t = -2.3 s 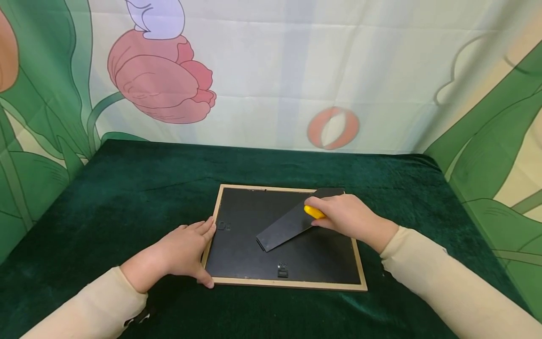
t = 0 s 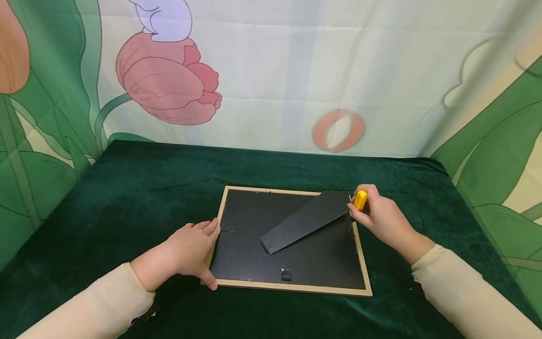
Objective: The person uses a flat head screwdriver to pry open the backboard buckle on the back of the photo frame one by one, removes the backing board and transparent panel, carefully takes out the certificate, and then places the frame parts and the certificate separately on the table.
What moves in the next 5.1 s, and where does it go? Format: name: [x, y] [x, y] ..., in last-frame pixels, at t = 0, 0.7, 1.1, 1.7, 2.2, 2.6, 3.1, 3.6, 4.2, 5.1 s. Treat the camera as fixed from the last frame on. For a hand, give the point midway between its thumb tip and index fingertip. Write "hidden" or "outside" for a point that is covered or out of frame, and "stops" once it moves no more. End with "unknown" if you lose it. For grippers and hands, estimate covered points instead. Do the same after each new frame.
yellow-handled flat head screwdriver: [360, 203] [335, 204] [320, 207] [321, 207] [344, 204] [364, 202] [369, 203] [367, 205] [363, 207] [371, 225]
right hand: [347, 198] [323, 200] [310, 206] [313, 205] [331, 199] [352, 195] [357, 196] [356, 198] [352, 199] [361, 202]

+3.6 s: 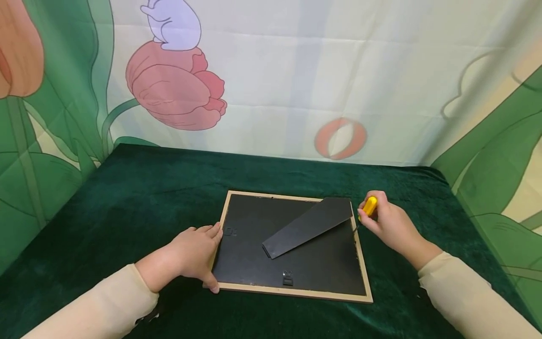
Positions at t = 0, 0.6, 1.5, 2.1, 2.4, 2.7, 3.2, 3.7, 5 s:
yellow-handled flat head screwdriver: [368, 210] [364, 212] [372, 230] [387, 248] [394, 255] [395, 258] [394, 269] [392, 288] [393, 318]
right hand: [357, 204] [354, 205] [362, 208] [373, 226] [379, 232] [380, 236] [377, 244] [372, 258] [352, 261]

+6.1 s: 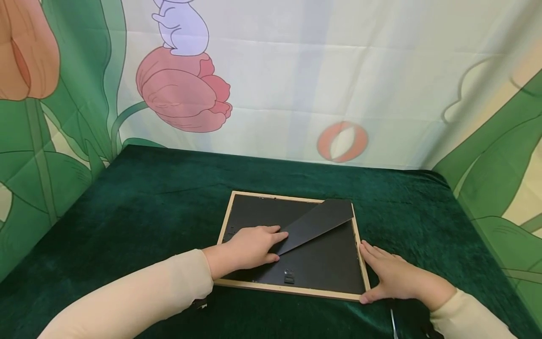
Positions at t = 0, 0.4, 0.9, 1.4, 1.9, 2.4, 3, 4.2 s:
left hand: [283, 240] [283, 241] [283, 241] [284, 241] [287, 241] [275, 233] [226, 236] [283, 237]

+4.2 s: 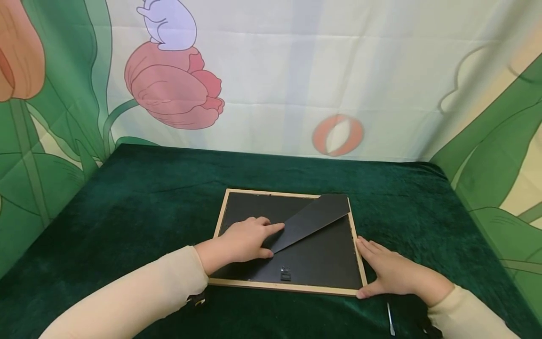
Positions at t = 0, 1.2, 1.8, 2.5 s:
black backing board with stand: [287, 238] [268, 240] stops
left hand: [278, 234] [264, 237] [214, 208] [211, 223]

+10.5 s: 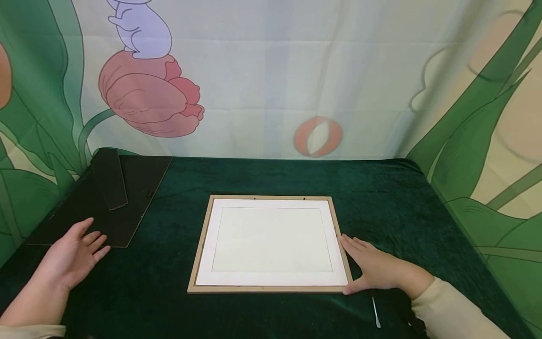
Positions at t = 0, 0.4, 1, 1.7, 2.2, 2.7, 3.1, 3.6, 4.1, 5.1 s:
white photo mat border: [271, 239] [271, 239] [271, 239] [271, 239] [271, 240] [271, 239] [271, 238] [270, 235] [275, 221] [206, 182]
left hand: [101, 215] [172, 230] [223, 268] [233, 273] [232, 274] [232, 273] [234, 270] [226, 254] [214, 225] [157, 212]

